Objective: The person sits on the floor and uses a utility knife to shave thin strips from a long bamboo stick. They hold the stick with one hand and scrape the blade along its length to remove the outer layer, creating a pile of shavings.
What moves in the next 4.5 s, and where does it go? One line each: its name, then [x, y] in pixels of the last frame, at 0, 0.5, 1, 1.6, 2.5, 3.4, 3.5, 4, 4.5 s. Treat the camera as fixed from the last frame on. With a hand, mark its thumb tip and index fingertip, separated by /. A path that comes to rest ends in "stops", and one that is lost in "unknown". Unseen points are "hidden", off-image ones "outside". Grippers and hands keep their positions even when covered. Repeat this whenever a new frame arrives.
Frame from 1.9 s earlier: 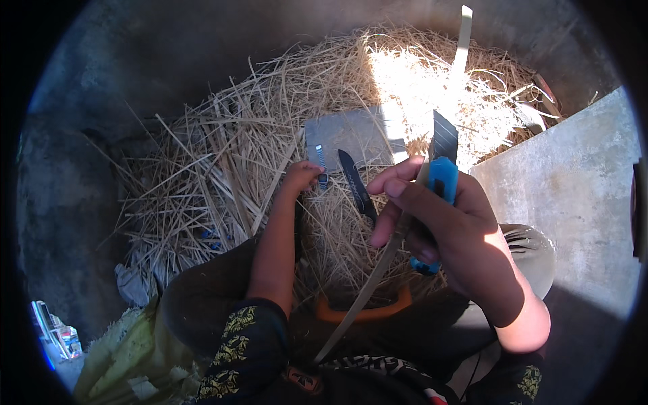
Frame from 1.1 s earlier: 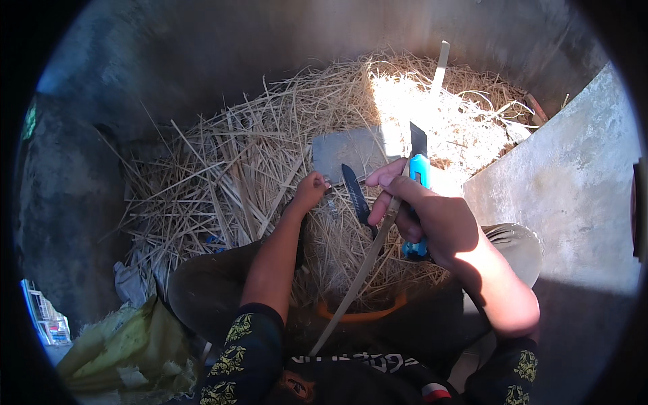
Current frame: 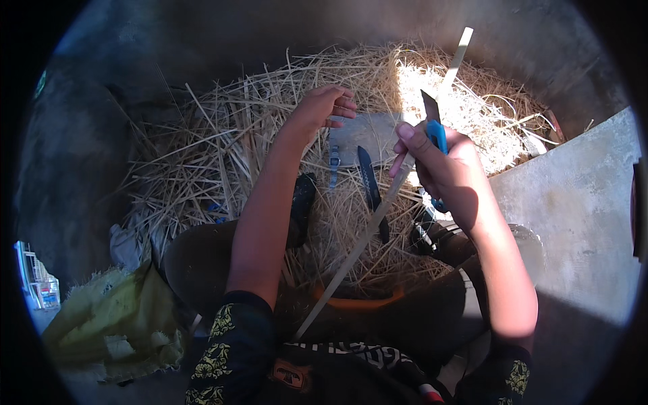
blue utility knife: [436, 145] [426, 120] [398, 129] [465, 52] [450, 44] [430, 74] [432, 71] [392, 110] [480, 29]
long bamboo strip: [401, 177] [367, 193] [336, 198] [363, 179] [382, 190] [358, 182] [343, 189] [347, 166] [386, 177]
left hand: [337, 90]/[345, 98] [366, 204]/[378, 188] [342, 169]/[358, 178] [358, 164]/[368, 187] [382, 195]/[386, 214] [357, 182]/[373, 191] [340, 174]/[360, 188] [346, 161]/[357, 181] [391, 180]/[393, 195]
right hand: [405, 130]/[404, 156] [397, 110]/[407, 135] [386, 128]/[392, 122] [453, 60]/[455, 64] [446, 46]/[446, 51] [431, 78]/[433, 81] [424, 75]/[427, 79] [376, 108]/[384, 103] [475, 31]/[479, 37]

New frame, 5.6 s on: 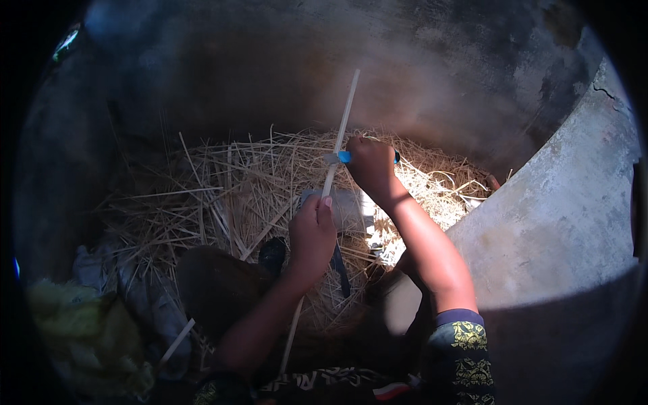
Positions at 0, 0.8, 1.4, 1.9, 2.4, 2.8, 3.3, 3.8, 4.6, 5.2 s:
blue utility knife: [355, 157] [386, 130] [368, 131] [358, 165] [348, 174] [382, 131] [396, 125] [412, 134] [329, 155] [394, 127]
long bamboo strip: [323, 206] [337, 206] [328, 211] [328, 211] [320, 206] [334, 211] [331, 212] [319, 201] [302, 198] [301, 193]
left hand: [328, 200]/[328, 214] [337, 200]/[345, 213] [332, 200]/[335, 222] [327, 198]/[327, 224] [317, 191]/[317, 218] [334, 196]/[333, 226] [336, 204]/[326, 226] [322, 196]/[320, 224] [300, 188]/[305, 211] [298, 181]/[302, 211]
right hand: [356, 150]/[357, 149] [380, 127]/[382, 131] [367, 136]/[369, 138] [354, 164]/[357, 166] [350, 174]/[352, 175] [384, 128]/[384, 131] [392, 127]/[395, 127] [403, 138]/[409, 141] [318, 148]/[328, 149] [386, 129]/[389, 131]

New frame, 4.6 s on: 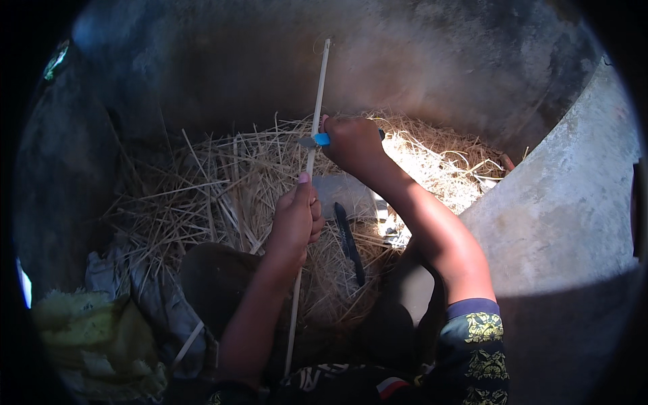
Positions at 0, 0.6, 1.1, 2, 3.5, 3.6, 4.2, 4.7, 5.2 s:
blue utility knife: [335, 138] [403, 106] [364, 105] [338, 141] [402, 121] [391, 130] [404, 121] [411, 114] [437, 114]
long bamboo strip: [307, 185] [305, 180] [308, 184] [314, 199] [348, 203] [347, 202] [345, 206] [339, 212] [343, 214]
left hand: [304, 175]/[311, 200] [301, 167]/[307, 200] [303, 168]/[306, 202] [320, 192]/[316, 201] [355, 198]/[351, 217] [353, 196]/[350, 213] [355, 197]/[351, 206] [347, 216]/[341, 214] [350, 210]/[343, 227]
right hand: [323, 131]/[333, 132] [395, 109]/[397, 111] [347, 105]/[356, 110] [336, 144]/[338, 143] [399, 125]/[401, 127] [392, 130]/[395, 132] [396, 123]/[401, 125] [415, 114]/[414, 117] [429, 115]/[430, 119]

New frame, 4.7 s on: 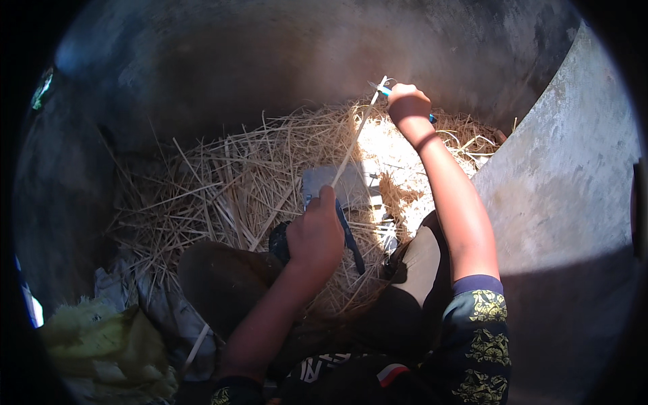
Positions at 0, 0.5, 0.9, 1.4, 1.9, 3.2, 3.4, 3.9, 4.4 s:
blue utility knife: [395, 97] [421, 94] [395, 104] [387, 98] [397, 101] [392, 128] [388, 127] [362, 96] [343, 140]
long bamboo strip: [326, 200] [330, 203] [330, 205] [320, 196] [315, 196] [293, 186] [293, 184] [304, 192] [304, 192]
left hand: [334, 204]/[328, 203] [336, 198]/[332, 215] [338, 202]/[332, 216] [327, 192]/[322, 207] [323, 190]/[318, 207] [297, 175]/[297, 203] [296, 175]/[296, 201] [311, 180]/[312, 201] [306, 177]/[310, 200]
right hand: [398, 97]/[398, 100] [412, 95]/[414, 100] [390, 102]/[391, 101] [380, 98]/[386, 99] [383, 105]/[394, 99] [384, 132]/[392, 133] [379, 130]/[389, 128] [354, 106]/[363, 97] [330, 143]/[341, 141]

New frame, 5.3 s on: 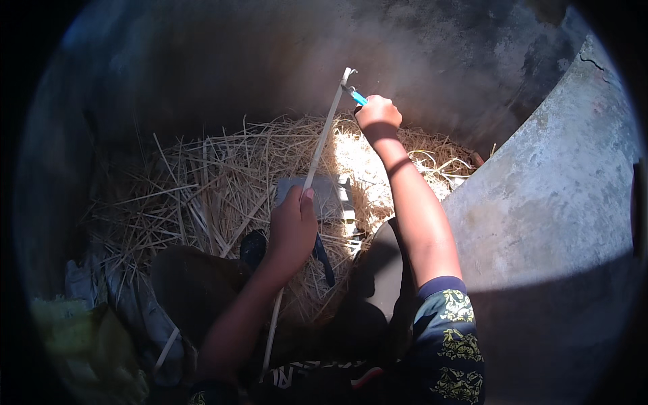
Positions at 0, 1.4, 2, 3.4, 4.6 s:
blue utility knife: [367, 103] [414, 114] [359, 127] [390, 105] [341, 143]
long bamboo strip: [303, 200] [323, 200] [320, 198] [332, 213] [279, 177]
left hand: [309, 190]/[307, 201] [329, 196]/[325, 210] [321, 184]/[322, 209] [339, 201]/[339, 219] [287, 154]/[292, 167]
right hand: [362, 107]/[366, 107] [410, 118]/[411, 122] [346, 135]/[358, 132] [399, 110]/[399, 112] [338, 136]/[341, 133]

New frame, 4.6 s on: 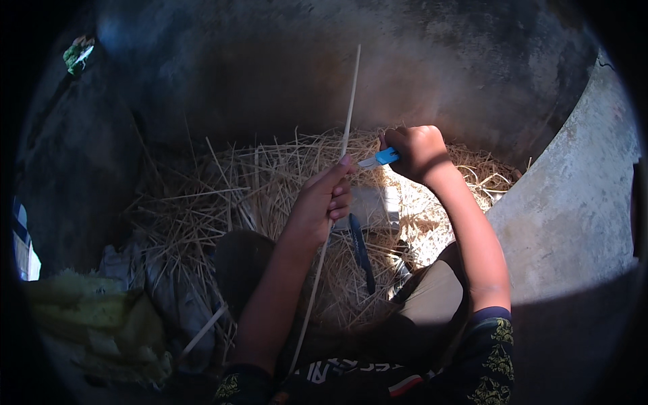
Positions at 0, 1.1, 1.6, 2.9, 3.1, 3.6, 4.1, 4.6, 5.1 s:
blue utility knife: [392, 155] [365, 159] [353, 173] [361, 185] [363, 184] [361, 181] [363, 186] [370, 194] [374, 192]
long bamboo strip: [337, 182] [322, 186] [303, 194] [308, 192] [314, 192] [316, 194] [324, 190] [329, 190] [337, 194]
left hand: [346, 162]/[349, 174] [337, 165]/[337, 171] [316, 166]/[313, 178] [330, 174]/[325, 184] [333, 175]/[331, 188] [315, 168]/[329, 186] [317, 163]/[334, 183] [324, 165]/[334, 191] [336, 178]/[346, 196]
right hand: [390, 149]/[392, 146] [381, 161]/[379, 146] [377, 185]/[376, 168] [401, 190]/[390, 175] [405, 190]/[392, 175] [399, 187]/[387, 172] [399, 192]/[395, 181] [416, 204]/[421, 203] [419, 200]/[423, 197]

